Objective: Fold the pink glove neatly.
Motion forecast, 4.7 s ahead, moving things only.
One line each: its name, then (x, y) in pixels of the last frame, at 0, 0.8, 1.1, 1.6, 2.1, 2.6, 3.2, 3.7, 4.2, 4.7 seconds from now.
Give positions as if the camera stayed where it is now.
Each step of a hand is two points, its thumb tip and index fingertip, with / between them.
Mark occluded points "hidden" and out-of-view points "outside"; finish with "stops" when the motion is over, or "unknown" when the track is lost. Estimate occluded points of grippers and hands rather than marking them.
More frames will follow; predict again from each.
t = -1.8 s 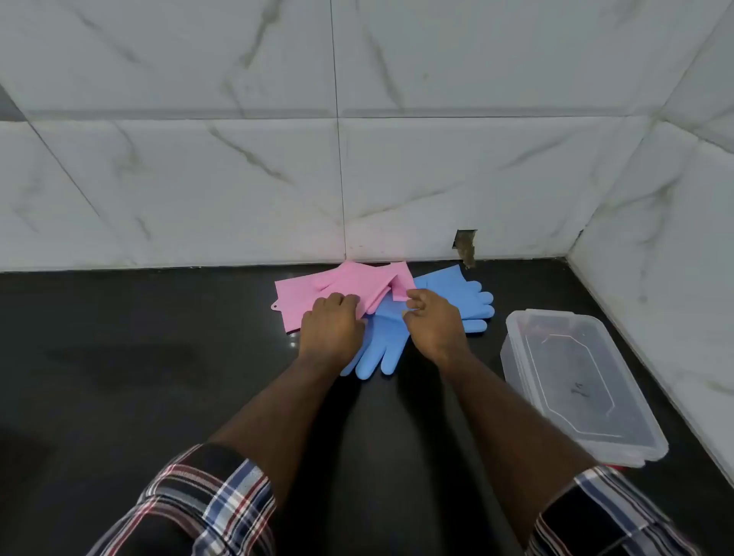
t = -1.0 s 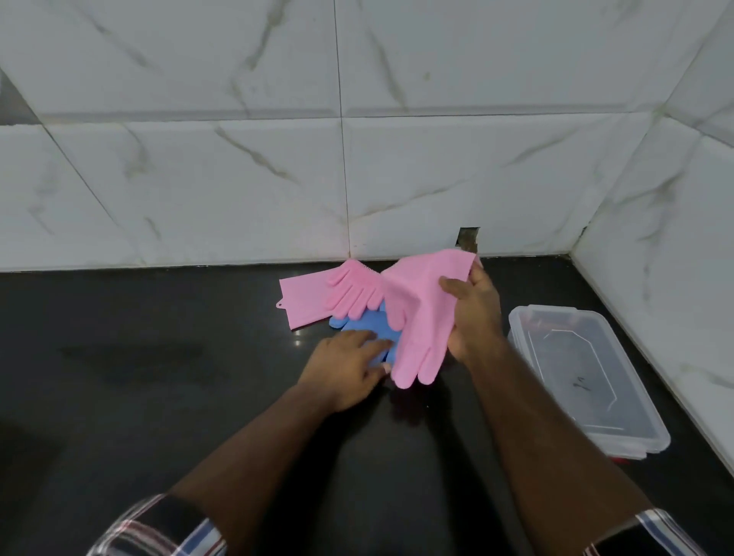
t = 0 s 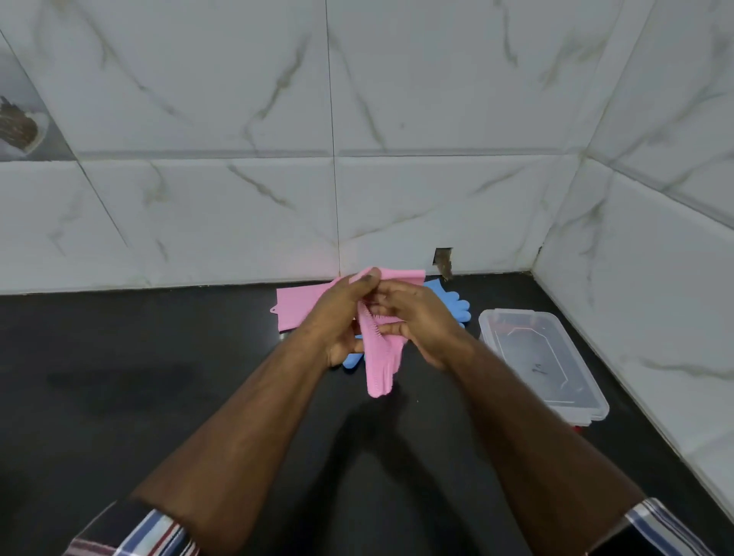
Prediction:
pink rubber glove: (378, 327) (356, 317) (410, 354) (370, 349) (349, 417) (368, 426) (363, 424) (363, 425) (366, 436) (366, 436)
left hand: (383, 270)/(390, 284) (315, 303)/(313, 300) (406, 305)/(401, 253) (333, 261)/(329, 261) (272, 410)/(276, 396) (279, 429)/(274, 417) (336, 419)/(325, 383) (333, 414)/(321, 380) (330, 361)/(324, 337) (328, 341)/(328, 324)
right hand: (381, 292)/(363, 284) (421, 310)/(422, 285) (392, 293)/(377, 260) (392, 397)/(379, 378) (418, 397)/(424, 374) (447, 407)/(446, 379) (378, 419)/(390, 386) (384, 412)/(393, 381) (383, 355)/(381, 328) (373, 339)/(357, 320)

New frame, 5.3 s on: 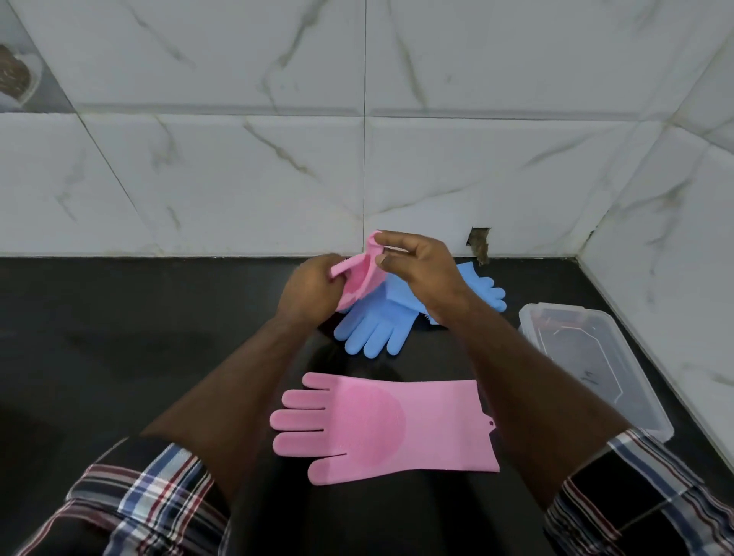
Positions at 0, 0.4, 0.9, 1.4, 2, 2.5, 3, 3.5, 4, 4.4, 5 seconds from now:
pink rubber glove: (360, 275) (351, 296) (376, 291) (386, 303) (379, 311) (377, 377) (385, 409) (385, 411) (388, 409) (386, 416) (382, 417)
left hand: (341, 274)/(347, 272) (365, 192)/(365, 207) (329, 206)/(370, 224) (354, 247)/(376, 245) (318, 279)/(336, 267) (311, 370)/(316, 361) (308, 417)/(312, 400) (283, 400)/(288, 403) (277, 406)/(276, 410) (277, 405)/(276, 411) (274, 414)/(277, 417)
right hand: (379, 262)/(374, 239) (380, 295)/(403, 248) (390, 250)/(414, 208) (410, 270)/(406, 259) (457, 345)/(458, 319) (474, 373)/(470, 362) (478, 400)/(479, 387) (478, 403)/(481, 389) (490, 397)/(484, 387) (477, 406)/(485, 393) (397, 429)/(402, 390)

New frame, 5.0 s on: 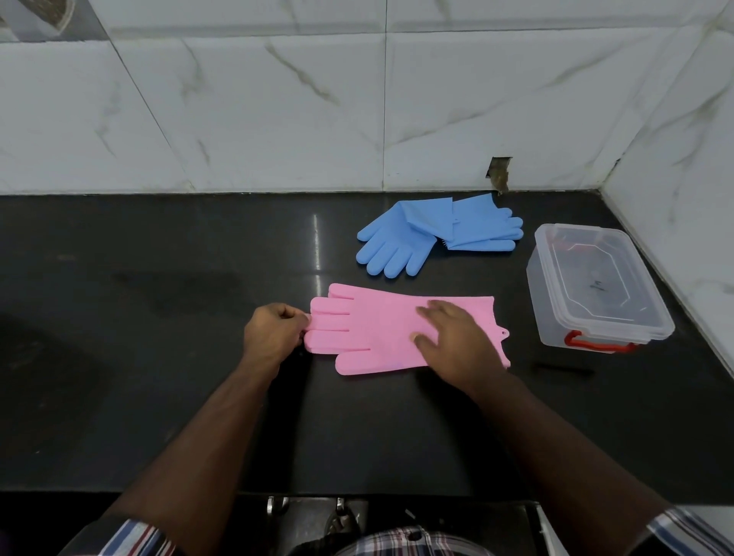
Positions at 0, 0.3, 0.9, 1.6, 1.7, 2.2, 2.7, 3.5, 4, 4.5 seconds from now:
pink rubber glove: (401, 330) (399, 329) (396, 332) (416, 329) (417, 329) (419, 331) (423, 331) (433, 324) (420, 323) (390, 328)
left hand: (305, 320)/(308, 322) (306, 312)/(305, 303) (377, 318)/(365, 289) (430, 323)/(418, 288) (429, 327)/(416, 292) (432, 331)/(416, 293) (432, 319)/(421, 285) (437, 324)/(422, 290) (416, 311)/(411, 287) (391, 254)/(398, 285)
right hand: (415, 330)/(420, 300) (404, 335)/(407, 305) (393, 328)/(406, 295) (471, 306)/(478, 282) (471, 306)/(475, 282) (468, 315)/(497, 289) (480, 322)/(482, 292) (487, 314)/(484, 296) (456, 304)/(453, 266) (410, 313)/(389, 278)

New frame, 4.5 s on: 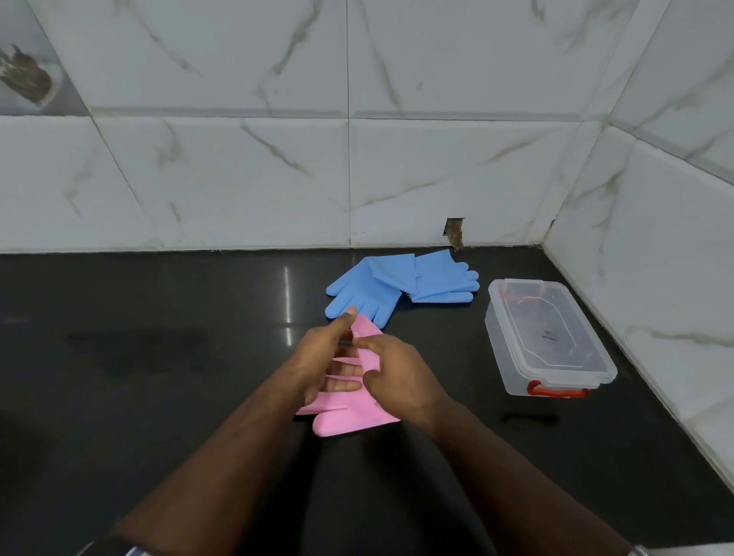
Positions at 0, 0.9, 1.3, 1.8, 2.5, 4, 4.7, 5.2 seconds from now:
pink rubber glove: (358, 384) (356, 374) (356, 363) (332, 378) (331, 381) (327, 374) (329, 375) (323, 380)
left hand: (357, 312)/(365, 340) (354, 351)/(354, 346) (349, 338)/(354, 329) (303, 371)/(311, 359) (304, 375)/(307, 359) (288, 354)/(288, 363) (289, 340)/(286, 365) (301, 358)/(295, 332)
right hand: (377, 368)/(356, 334) (361, 410)/(387, 364) (380, 394)/(395, 351) (369, 406)/(374, 352) (362, 379)/(371, 346) (309, 383)/(310, 368) (293, 416)/(290, 394) (319, 389)/(322, 359)

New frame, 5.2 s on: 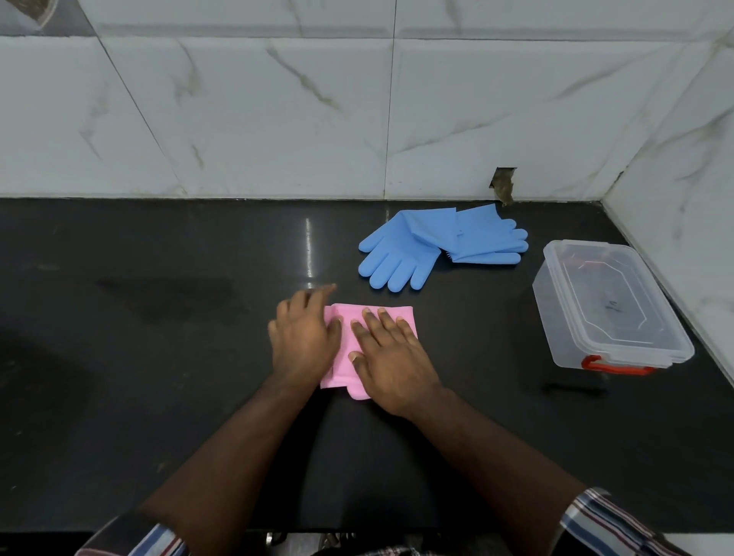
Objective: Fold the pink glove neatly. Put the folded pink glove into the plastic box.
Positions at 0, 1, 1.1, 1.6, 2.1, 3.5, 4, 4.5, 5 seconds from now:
pink rubber glove: (361, 344) (374, 350) (376, 352) (399, 358) (416, 355) stops
clear plastic box with red handles: (603, 315) (603, 315) (603, 315) (603, 315) (614, 320) (535, 339) (514, 340) stops
clear plastic lid: (617, 300) (617, 300) (617, 300) (617, 300) (624, 300) (556, 319) (583, 292) (659, 316) (605, 342)
left hand: (335, 318)/(329, 290) (365, 336)/(352, 305) (365, 336)/(352, 304) (391, 325)/(375, 285) (525, 331)/(514, 293) (443, 257)/(448, 286) (449, 293)/(448, 307) (452, 303)/(438, 299) (449, 301)/(435, 293)
right hand: (356, 351)/(356, 320) (381, 347)/(389, 313) (385, 352)/(390, 318) (406, 346)/(414, 304) (559, 287)/(613, 260) (504, 341)/(495, 269) (538, 300)/(522, 254) (674, 278)/(614, 277) (597, 316)/(587, 304)

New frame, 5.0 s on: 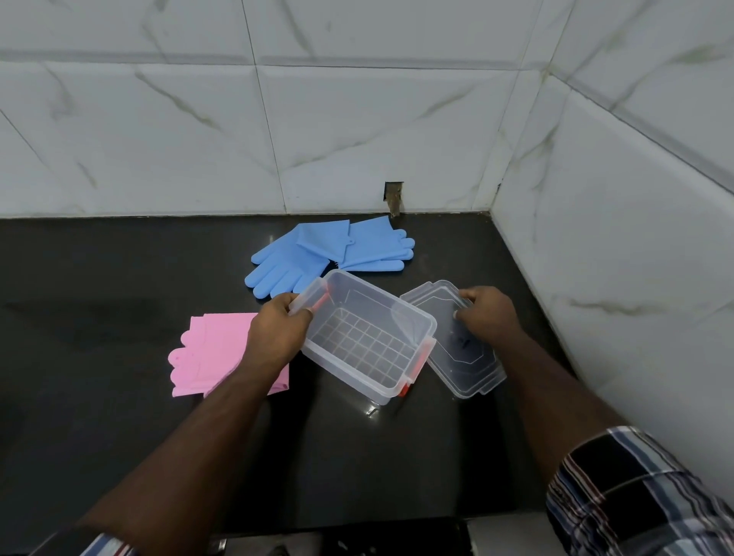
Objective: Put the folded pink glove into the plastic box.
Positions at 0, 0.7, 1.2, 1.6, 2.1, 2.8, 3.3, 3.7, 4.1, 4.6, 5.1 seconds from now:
pink rubber glove: (214, 360) (214, 360) (202, 369) (191, 374) (144, 327) (261, 290) (333, 267) (377, 261) (352, 299) (337, 325) (341, 334)
pink rubber glove: (214, 351) (214, 351) (204, 358) (192, 364) (142, 315) (257, 277) (329, 254) (374, 251) (350, 290) (335, 317) (339, 326)
clear plastic box with red handles: (365, 337) (355, 343) (355, 343) (355, 343) (355, 343) (355, 343) (355, 343) (355, 343) (360, 350) (363, 352) (363, 344)
left hand: (309, 306)/(303, 299) (240, 306)/(250, 293) (255, 342)/(262, 305) (242, 347)/(245, 330) (201, 293)/(225, 287) (275, 283)/(284, 276) (328, 264)/(326, 256) (322, 245)/(327, 255) (308, 284)/(323, 273) (312, 286)/(328, 280) (313, 283)/(329, 276)
right hand: (460, 315)/(455, 305) (306, 256)/(301, 241) (240, 358)/(274, 350) (251, 374)/(282, 361) (223, 304)/(251, 286) (317, 275)/(332, 255) (378, 248)/(361, 252) (398, 265)/(405, 232) (382, 298)/(377, 270) (371, 324)/(367, 291) (377, 337)/(358, 308)

